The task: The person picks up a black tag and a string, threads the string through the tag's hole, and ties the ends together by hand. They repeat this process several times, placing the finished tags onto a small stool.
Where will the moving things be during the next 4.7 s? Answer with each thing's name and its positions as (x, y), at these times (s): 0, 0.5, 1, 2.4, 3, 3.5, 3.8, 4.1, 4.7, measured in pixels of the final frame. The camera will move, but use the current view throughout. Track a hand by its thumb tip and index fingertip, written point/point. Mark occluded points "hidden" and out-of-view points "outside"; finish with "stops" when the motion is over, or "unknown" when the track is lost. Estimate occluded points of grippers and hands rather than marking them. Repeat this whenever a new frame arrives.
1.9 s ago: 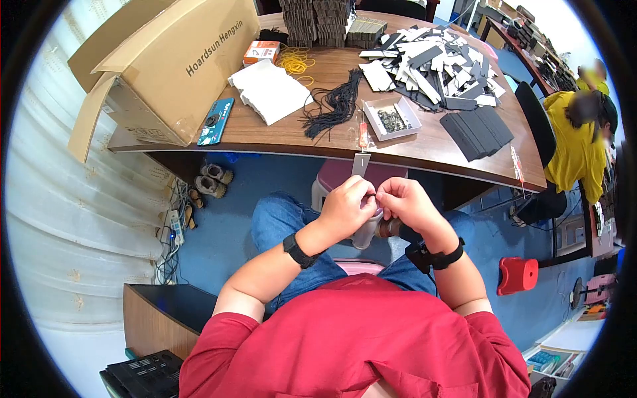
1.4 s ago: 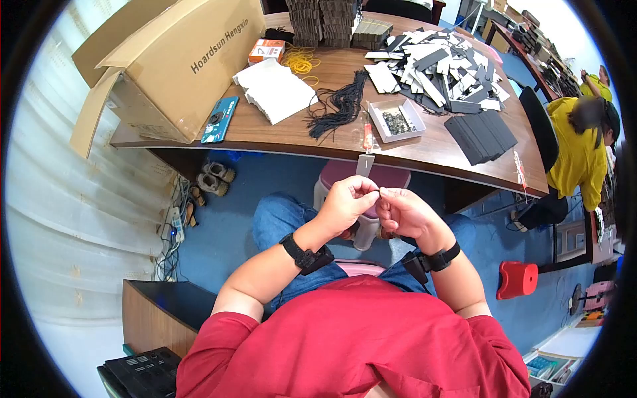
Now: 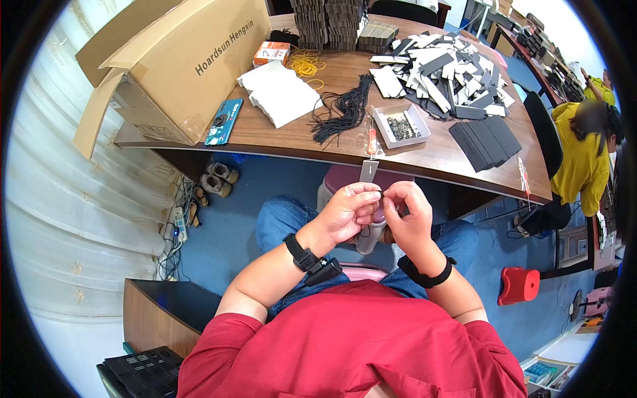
left hand: (375, 195)/(378, 193) (378, 196)/(383, 194) (380, 200)/(383, 197) (386, 202)/(391, 195) (386, 196)/(389, 195) (383, 199)/(384, 200) (375, 203)/(377, 203) (362, 190)/(364, 190) (368, 189)/(371, 189)
right hand: (385, 199)/(389, 195) (389, 199)/(394, 196) (393, 204)/(398, 201) (396, 204)/(399, 195) (396, 202)/(398, 194) (395, 203)/(398, 196) (399, 206)/(401, 203) (393, 210)/(392, 202) (377, 197)/(379, 191)

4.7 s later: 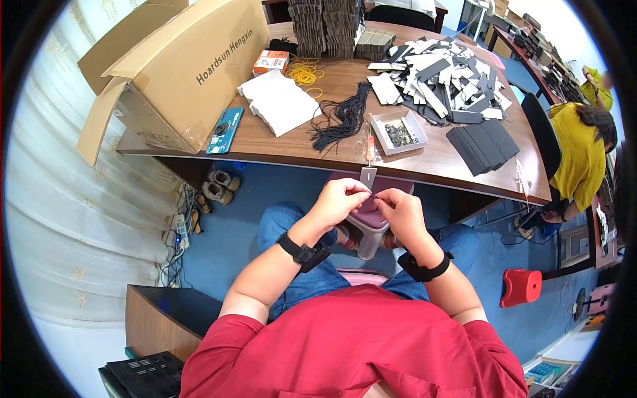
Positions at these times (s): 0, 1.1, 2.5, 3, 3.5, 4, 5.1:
grey paper hang tag: (367, 177) (367, 177) (356, 198) hidden hidden hidden (377, 212)
single black string: (373, 196) (376, 179) (371, 188) (361, 201) hidden hidden hidden
left hand: (367, 195)/(369, 195) (367, 188)/(368, 186) (354, 201)/(356, 204) (351, 200)/(353, 198) (355, 210)/(363, 200) (368, 216)/(379, 208) (381, 223)/(376, 225)
right hand: (376, 203)/(377, 197) (382, 182)/(385, 172) (379, 176)/(377, 182) (378, 205)/(370, 190) (361, 217)/(357, 203) (371, 200)/(369, 206) (390, 213)/(396, 211)

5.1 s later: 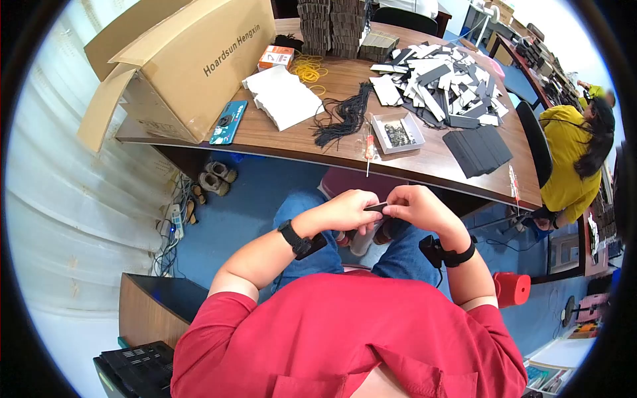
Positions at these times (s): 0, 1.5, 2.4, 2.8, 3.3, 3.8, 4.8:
left hand: (378, 218)/(373, 219) (284, 86)/(262, 76) (287, 75)/(268, 69) (286, 75)/(267, 69) (289, 77)/(268, 68) (311, 113)/(308, 97) (304, 110)/(305, 96)
right hand: (387, 209)/(392, 207) (435, 141)/(433, 137) (433, 141)/(433, 137) (432, 141)/(431, 137) (431, 141)/(431, 138) (432, 140)/(431, 137) (358, 127)/(355, 108)

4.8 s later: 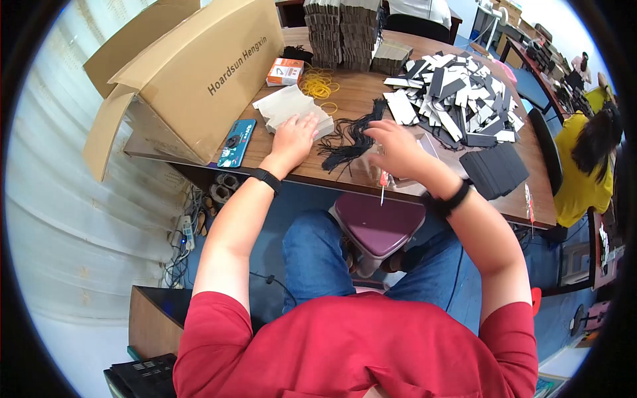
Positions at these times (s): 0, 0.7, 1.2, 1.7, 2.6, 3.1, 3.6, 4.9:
bundle of black strings: (356, 139) (367, 131) (369, 138) stops
white paper tag: hidden hidden hidden hidden (376, 227) (378, 211) (379, 208) (321, 139)
left hand: (315, 133)/(316, 117) (317, 142)/(321, 126) (323, 149)/(316, 122) (317, 143)/(309, 138) (374, 222)/(369, 221) (375, 200)/(372, 200) (375, 198)/(372, 200) (316, 141)/(314, 138)
right hand: (372, 154)/(369, 133) (361, 158)/(350, 143) (413, 177)/(410, 159) (445, 222)/(439, 210) (381, 219)/(379, 224) (392, 205)/(397, 208) (456, 179)/(457, 179) (479, 186)/(493, 172)

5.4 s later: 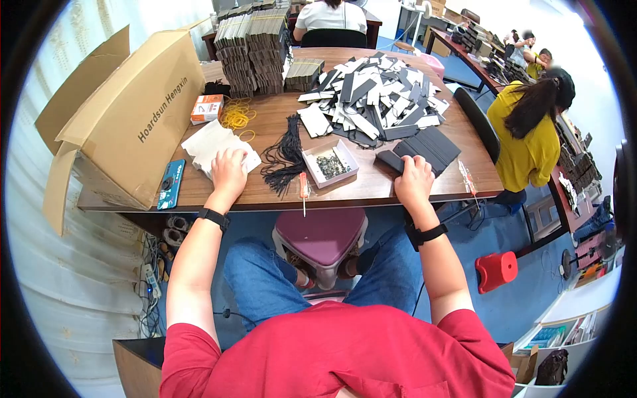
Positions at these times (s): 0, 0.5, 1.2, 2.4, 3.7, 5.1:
small stack of black tags: (393, 161) (386, 166) (391, 173) (305, 226) (302, 219) (302, 219)
left hand: (244, 164)/(243, 156) (255, 181)/(250, 164) (315, 228)/(317, 218) (310, 230)/(306, 215) (303, 221)/(300, 210) (301, 219)/(297, 218)
right hand: (405, 176)/(406, 159) (400, 179)/(405, 162) (383, 185)/(398, 167) (305, 233)/(300, 223) (311, 219)/(309, 210) (308, 220)/(311, 213)

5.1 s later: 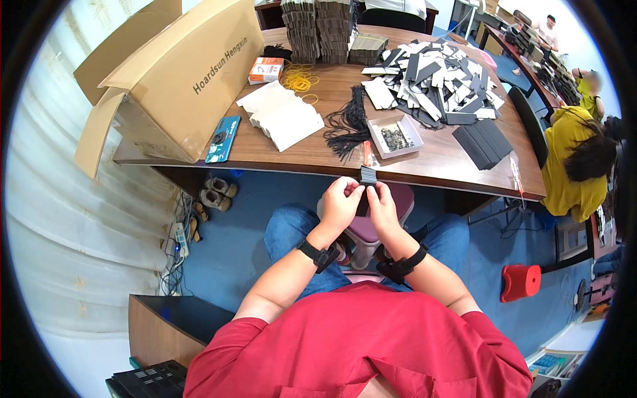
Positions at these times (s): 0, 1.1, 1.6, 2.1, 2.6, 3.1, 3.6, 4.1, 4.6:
white paper tag: hidden hidden hidden hidden hidden (359, 216) (363, 197) stops
left hand: (361, 188)/(357, 186) (362, 184)/(357, 183) (341, 173)/(335, 174) (294, 138)/(292, 131) (293, 141)/(293, 135) (357, 229)/(353, 212) (360, 191)/(353, 184) (342, 177)/(339, 175) (351, 150)/(348, 150)
right hand: (367, 190)/(369, 184) (373, 184)/(379, 186) (389, 181)/(391, 185) (425, 164)/(426, 165) (425, 168)/(426, 168) (364, 210)/(361, 210) (367, 193)/(368, 199) (411, 174)/(413, 180) (422, 162)/(425, 166)

